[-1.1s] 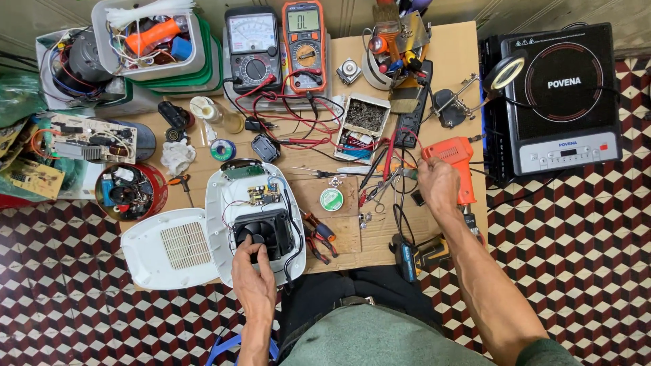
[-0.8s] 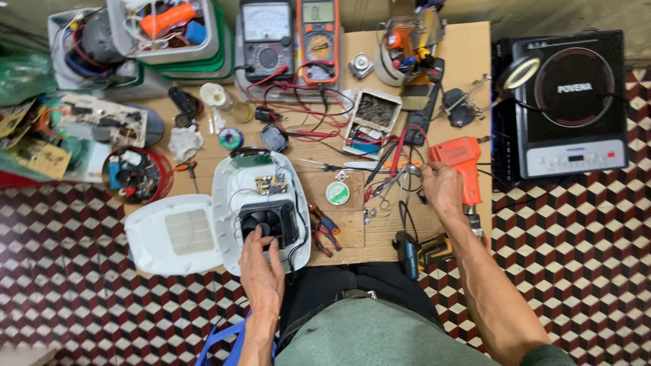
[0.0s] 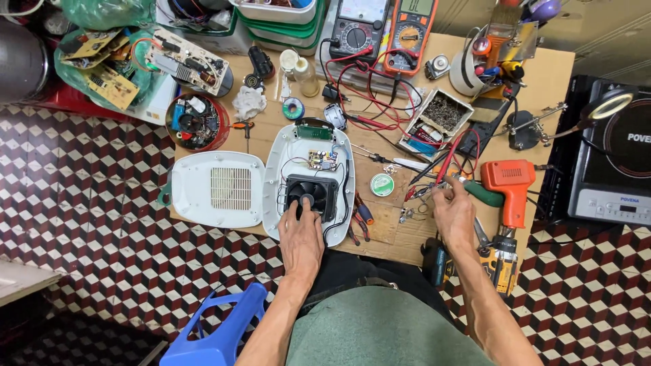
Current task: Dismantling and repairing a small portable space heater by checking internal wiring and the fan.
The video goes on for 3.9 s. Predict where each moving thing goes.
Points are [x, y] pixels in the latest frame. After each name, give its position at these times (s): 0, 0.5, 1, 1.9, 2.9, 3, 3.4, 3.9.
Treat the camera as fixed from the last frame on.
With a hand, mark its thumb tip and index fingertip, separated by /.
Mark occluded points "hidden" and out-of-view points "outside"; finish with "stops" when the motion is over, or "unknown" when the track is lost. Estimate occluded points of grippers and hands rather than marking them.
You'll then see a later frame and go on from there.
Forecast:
small blue screwdriver: hidden hidden hidden hidden [539, 112] [537, 118] [491, 163] [435, 201]
left hand: [317, 219]/[309, 202] [389, 195]/[381, 191] [473, 94]/[465, 95] [470, 69]/[476, 72] [514, 138]/[539, 117] [510, 158]/[538, 141] [462, 141]/[461, 129] [419, 185]/[425, 183]
right hand: [436, 190]/[446, 178] [494, 164]/[502, 153] [510, 99]/[530, 76] [507, 120]/[512, 108] [548, 118]/[522, 107] [535, 125]/[514, 113] [491, 178]/[484, 152] [432, 213]/[426, 196]

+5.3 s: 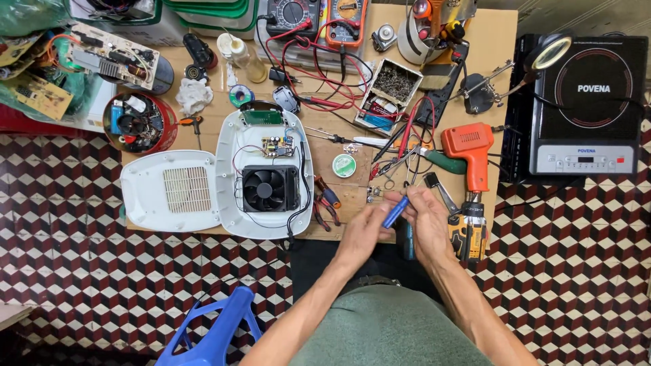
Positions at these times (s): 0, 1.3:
small blue screwdriver: [396, 211] [372, 252]
left hand: [381, 206]/[384, 208] [373, 260]/[371, 258]
right hand: [412, 189]/[404, 194] [403, 235]/[387, 240]

